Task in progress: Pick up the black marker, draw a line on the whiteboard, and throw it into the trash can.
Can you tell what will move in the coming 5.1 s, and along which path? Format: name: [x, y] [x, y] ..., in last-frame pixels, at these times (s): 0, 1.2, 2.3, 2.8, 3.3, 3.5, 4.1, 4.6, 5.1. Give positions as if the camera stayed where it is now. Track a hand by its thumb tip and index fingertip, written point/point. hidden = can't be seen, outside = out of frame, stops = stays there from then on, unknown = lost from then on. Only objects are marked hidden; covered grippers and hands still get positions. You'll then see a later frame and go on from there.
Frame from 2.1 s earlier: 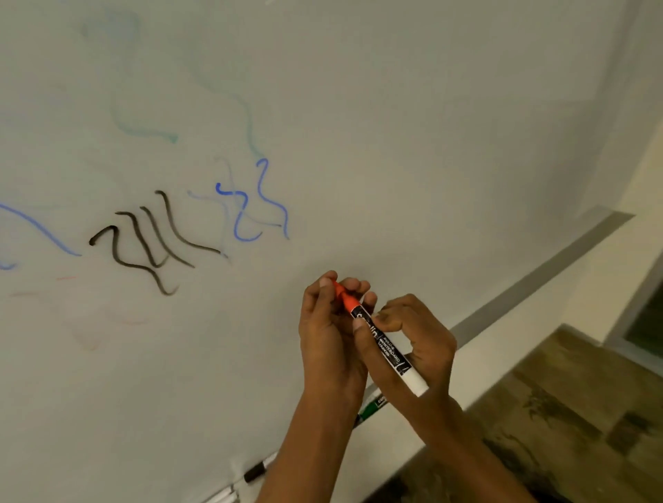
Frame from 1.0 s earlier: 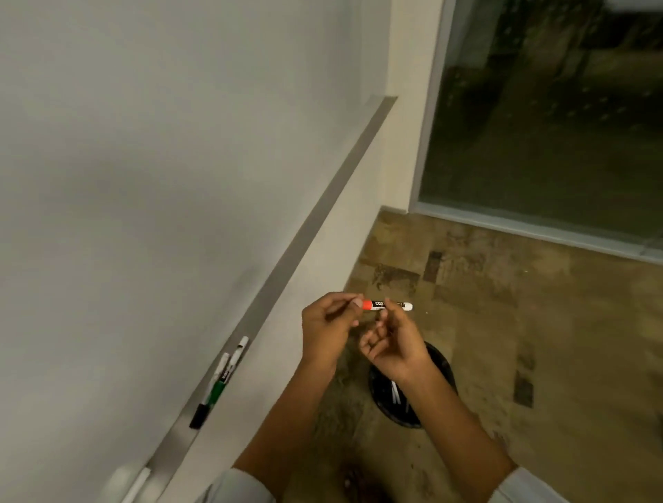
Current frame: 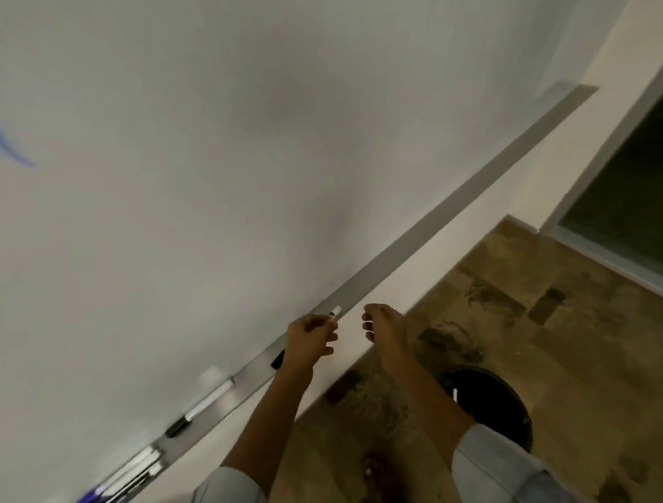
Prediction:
black-capped white marker: [282, 357] [142, 367] outside outside outside outside [352, 336] [500, 380] hidden
left hand: [332, 323]/[332, 320] [77, 381]/[128, 351] unknown
right hand: [368, 309]/[363, 313] [144, 356]/[116, 378] outside outside unknown

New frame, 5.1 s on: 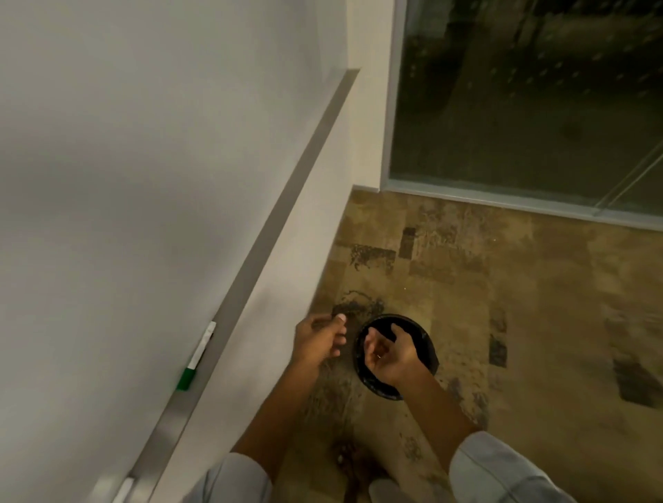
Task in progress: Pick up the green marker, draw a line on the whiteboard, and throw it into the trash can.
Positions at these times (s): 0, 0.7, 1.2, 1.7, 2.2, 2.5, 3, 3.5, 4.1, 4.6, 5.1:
green marker: [197, 356] [192, 356] [144, 376] outside hidden hidden outside hidden outside [240, 386] [372, 340]
left hand: [343, 319]/[337, 321] [140, 441]/[137, 448] [21, 462]/[60, 449] unknown
right hand: [390, 326]/[367, 331] [173, 368]/[177, 364] [107, 388]/[102, 393] unknown

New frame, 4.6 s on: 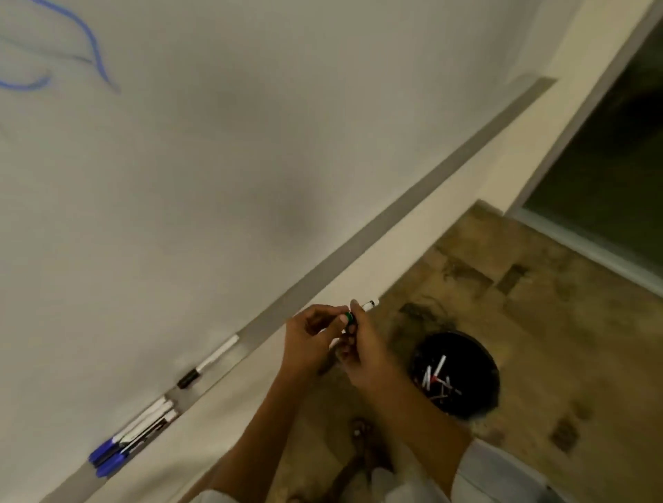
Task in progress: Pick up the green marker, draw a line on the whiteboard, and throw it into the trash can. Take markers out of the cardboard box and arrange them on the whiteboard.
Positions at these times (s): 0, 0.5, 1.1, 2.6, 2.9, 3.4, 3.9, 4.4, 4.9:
green marker: [358, 312] [470, 342] hidden hidden hidden hidden hidden hidden hidden
left hand: [343, 321]/[345, 316] [466, 326]/[468, 328] [349, 293]/[349, 298] outside outside outside outside outside outside
right hand: [348, 300]/[335, 315] [487, 342]/[459, 344] [397, 294]/[390, 298] outside outside outside outside outside outside

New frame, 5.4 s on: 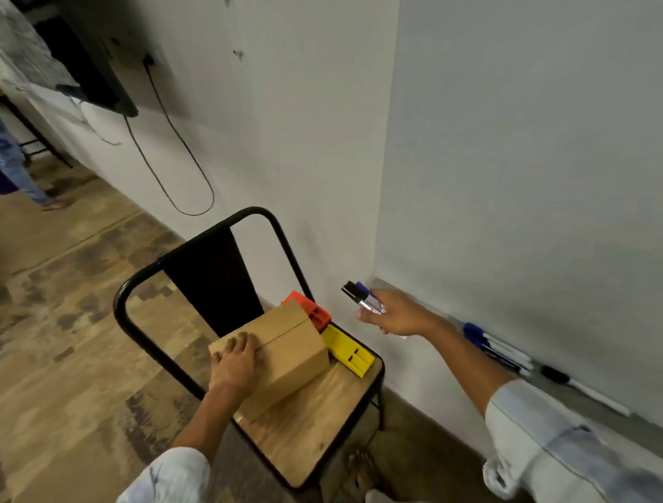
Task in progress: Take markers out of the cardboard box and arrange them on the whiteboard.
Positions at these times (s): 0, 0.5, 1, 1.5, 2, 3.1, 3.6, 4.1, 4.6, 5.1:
cardboard box: [271, 356] [274, 339] stops
bunch of blue and black markers: [373, 305] [425, 320] [452, 319] [434, 307] [478, 334] [491, 345] [476, 339] [497, 349] [523, 361] [539, 369]
group of three markers, two blue and one black: [498, 348] [498, 348] [498, 348] [509, 362] [579, 402] [633, 401] stops
slim black-capped white marker: [585, 390] [585, 390] [585, 390] [585, 390] outside outside stops
left hand: [260, 353]/[251, 333] [442, 306]/[414, 309] [457, 296]/[458, 304] [428, 282]/[431, 291] [472, 309]/[477, 320] [483, 336]/[464, 332] [471, 329]/[456, 316] [474, 335]/[449, 314] [501, 348]/[491, 332] [510, 344]/[498, 332]
right hand: [356, 314]/[364, 314] [412, 328]/[413, 323] [459, 347]/[458, 303] [478, 366]/[482, 335] [556, 415]/[559, 381] [497, 369]/[500, 354] [491, 371]/[498, 352] [484, 386]/[501, 357] [486, 397]/[513, 362] [484, 401]/[506, 365]

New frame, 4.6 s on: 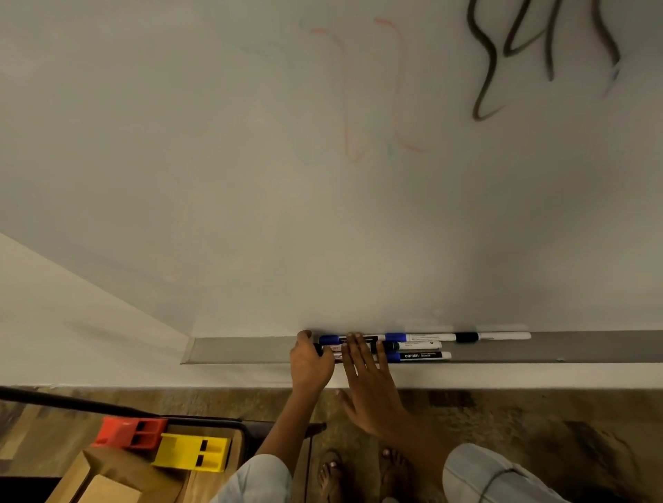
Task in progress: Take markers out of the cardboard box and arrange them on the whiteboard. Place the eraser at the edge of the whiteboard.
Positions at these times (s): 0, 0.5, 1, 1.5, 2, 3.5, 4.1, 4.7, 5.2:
bunch of blue and black markers: [349, 347] [362, 348] [365, 348] stops
red eraser: [131, 432] [131, 432] [131, 432] [131, 432] [131, 432] [126, 434] [162, 411] [273, 352] [291, 351]
yellow eraser: [192, 452] [192, 452] [192, 452] [192, 452] [192, 452] [179, 451] [204, 449] [321, 408] [400, 393]
left hand: [325, 349]/[314, 336] [329, 343]/[318, 333] [317, 342]/[314, 337] [315, 339]/[322, 337] [321, 335]/[332, 335] [126, 438]/[139, 413] [168, 432]/[169, 400] [283, 364]/[293, 331] [301, 354]/[316, 337]
right hand: [339, 399]/[347, 349] [339, 405]/[342, 355] [346, 395]/[358, 349] [347, 404]/[363, 358] [347, 413]/[362, 357] [182, 478]/[183, 431] [202, 474]/[203, 428] [323, 440]/[317, 389] [404, 425]/[399, 375]

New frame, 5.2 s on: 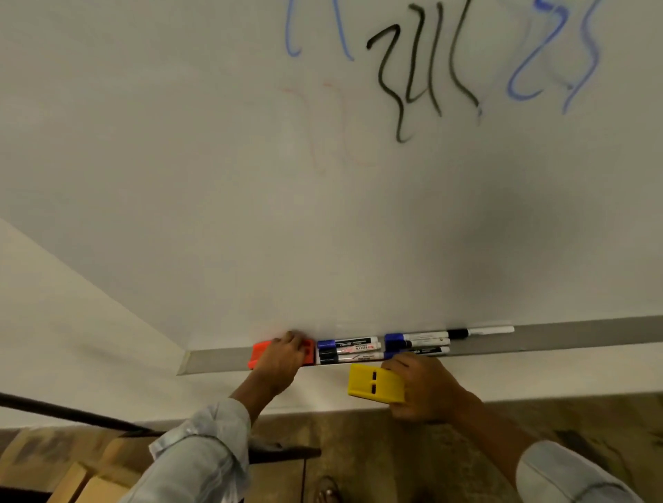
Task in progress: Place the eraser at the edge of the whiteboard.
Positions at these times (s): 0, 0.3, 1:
red eraser: [282, 354] [293, 351] [299, 352]
yellow eraser: [381, 385] [412, 377] [567, 331]
left hand: [292, 355]/[305, 341] [303, 357]/[318, 342] [315, 376]/[320, 365]
right hand: [384, 410]/[379, 368] [416, 406]/[411, 366] [593, 375]/[580, 330]

